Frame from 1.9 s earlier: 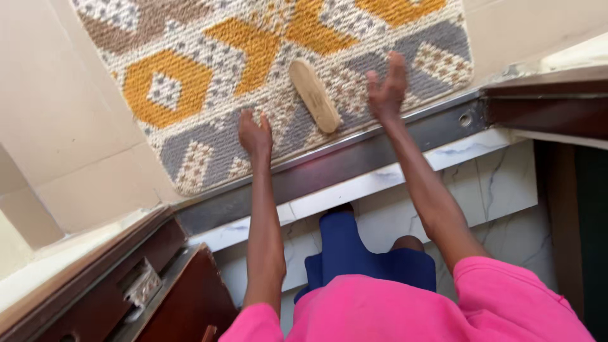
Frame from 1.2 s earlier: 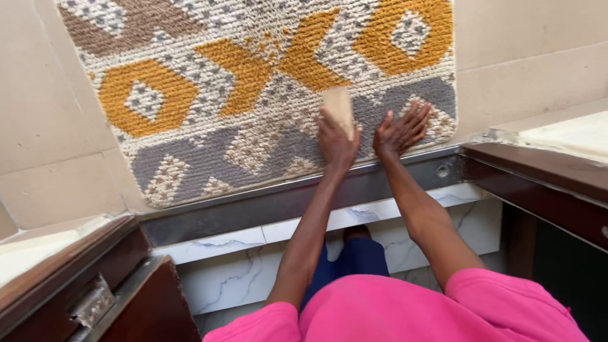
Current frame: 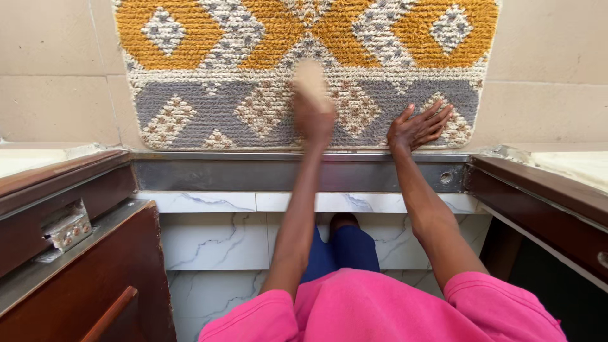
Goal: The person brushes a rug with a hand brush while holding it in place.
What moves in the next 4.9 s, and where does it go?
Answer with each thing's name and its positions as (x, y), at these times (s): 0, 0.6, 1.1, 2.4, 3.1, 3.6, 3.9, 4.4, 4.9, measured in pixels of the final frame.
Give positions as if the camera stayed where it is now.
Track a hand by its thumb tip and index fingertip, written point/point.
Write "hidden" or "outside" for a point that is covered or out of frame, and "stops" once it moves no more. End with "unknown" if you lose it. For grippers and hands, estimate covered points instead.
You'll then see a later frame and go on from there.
wooden hand brush: (313, 93) (246, 90) (272, 84) (321, 50) (351, 36) (222, 50) (223, 46) (223, 48) (216, 54)
left hand: (327, 101)/(294, 78) (265, 91)/(222, 82) (295, 71)/(251, 65) (336, 37)/(300, 25) (361, 25)/(319, 5) (234, 37)/(188, 31) (235, 35)/(189, 28) (236, 36)/(188, 30) (228, 41)/(181, 35)
right hand: (416, 103)/(445, 100) (416, 104)/(448, 99) (375, 81)/(412, 71) (380, 81)/(413, 67) (373, 85)/(405, 72) (373, 80)/(408, 68) (377, 81)/(408, 69) (375, 32)/(409, 10) (372, 36)/(404, 19)

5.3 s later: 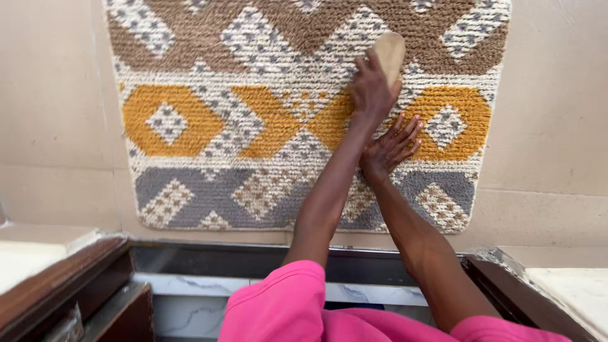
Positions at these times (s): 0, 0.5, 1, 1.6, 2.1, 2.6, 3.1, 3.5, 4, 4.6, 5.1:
wooden hand brush: (384, 74) (332, 64) (238, 98) (308, 99) (320, 89) (256, 92) (233, 87) (219, 64) (257, 16) (302, 31) (333, 59)
left hand: (396, 81)/(367, 52) (347, 51)/(304, 44) (268, 74)/(223, 80) (222, 125)/(196, 116) (226, 122)/(195, 114) (223, 116)/(194, 106) (221, 116)/(194, 107) (219, 114)/(192, 106) (229, 113)/(193, 111) (223, 119)/(194, 112) (220, 122)/(189, 115)
right hand: (372, 124)/(405, 115) (375, 125)/(407, 115) (371, 123)/(402, 108) (370, 116)/(401, 103) (312, 108)/(314, 87) (257, 101)/(249, 92) (240, 110)/(232, 89) (204, 97)/(204, 78) (238, 35)/(263, 19) (281, 52)/(288, 30) (311, 87)/(324, 67)

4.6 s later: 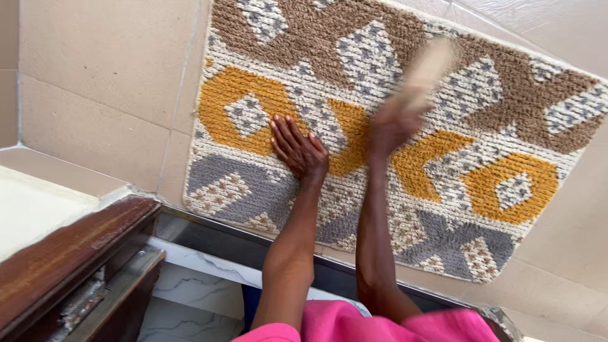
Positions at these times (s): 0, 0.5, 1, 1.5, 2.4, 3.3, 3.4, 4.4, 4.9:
wooden hand brush: (421, 82) (433, 118) (350, 112) (409, 119) (280, 170) (327, 154) (328, 153) (288, 192) (207, 154)
left hand: (308, 133)/(284, 118) (303, 135)/(278, 119) (258, 169)/(230, 152) (255, 171)/(233, 152) (249, 168)/(230, 149) (351, 191)/(304, 170) (356, 190)/(308, 168) (286, 209)/(267, 196) (221, 179)/(180, 168)
right hand: (396, 96)/(421, 84) (407, 138)/(430, 127) (337, 150)/(352, 138) (385, 148)/(404, 138) (277, 206)/(282, 190) (391, 214)/(417, 206) (391, 215)/(418, 208) (390, 210)/(414, 203) (390, 207)/(413, 200)

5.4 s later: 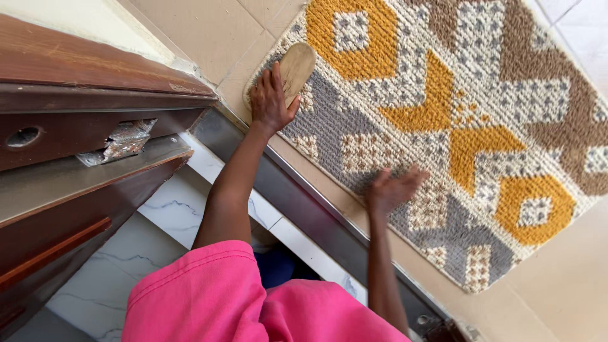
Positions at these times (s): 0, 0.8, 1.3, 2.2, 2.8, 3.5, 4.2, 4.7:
wooden hand brush: (289, 81) (301, 100) (290, 34) (302, 37) (300, 38) (268, 7) (330, 57) (327, 63)
left hand: (296, 97)/(275, 62) (305, 118)/(287, 83) (295, 63)/(275, 22) (305, 62)/(289, 20) (308, 63)/(287, 23) (288, 51)/(261, 13) (332, 90)/(317, 47) (277, 191)/(286, 203)
right hand: (390, 168)/(418, 167) (377, 162)/(405, 156) (376, 166)/(403, 160) (374, 170)/(402, 163) (373, 170)/(402, 165) (369, 171)/(397, 166) (368, 169)/(398, 164) (373, 169)/(402, 164)

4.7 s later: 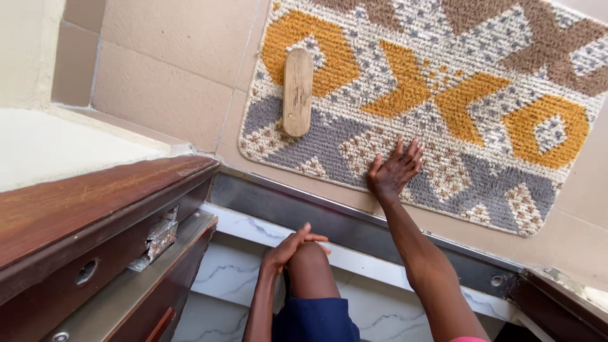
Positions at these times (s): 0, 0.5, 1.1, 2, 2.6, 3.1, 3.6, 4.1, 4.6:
wooden hand brush: (297, 92) (297, 92) (297, 92) (298, 88) (357, 80) (436, 103) (309, 36) (346, 41) (350, 40)
left hand: (312, 221)/(324, 227) (260, 105)/(245, 85) (263, 108)/(247, 83) (263, 111)/(246, 87) (262, 112)/(245, 89) (261, 106)/(239, 83) (262, 106)/(240, 85) (263, 106)/(243, 84) (288, 135)/(282, 115)
right hand: (380, 157)/(404, 140) (381, 154)/(403, 136) (383, 157)/(403, 139) (278, 118)/(304, 90) (338, 96)/(354, 80) (409, 90)/(434, 92) (301, 73)/(311, 47) (326, 82)/(343, 56) (329, 82)/(346, 57)

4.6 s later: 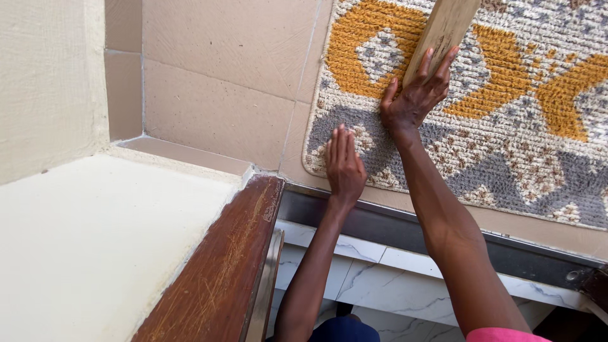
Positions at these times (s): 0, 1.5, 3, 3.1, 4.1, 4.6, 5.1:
wooden hand brush: (441, 36) (528, 45) outside outside outside (448, 4) (434, 12)
left hand: (353, 148)/(347, 127) (278, 14)/outside (283, 13)/outside (282, 16)/outside (273, 3)/outside (266, 11)/(266, 28) (349, 140)/(333, 119)
right hand: (400, 83)/(432, 57) (500, 58)/(532, 45) (418, 1)/outside (342, 9)/outside (413, 53)/(454, 18) (422, 57)/(464, 30) (413, 55)/(458, 31)

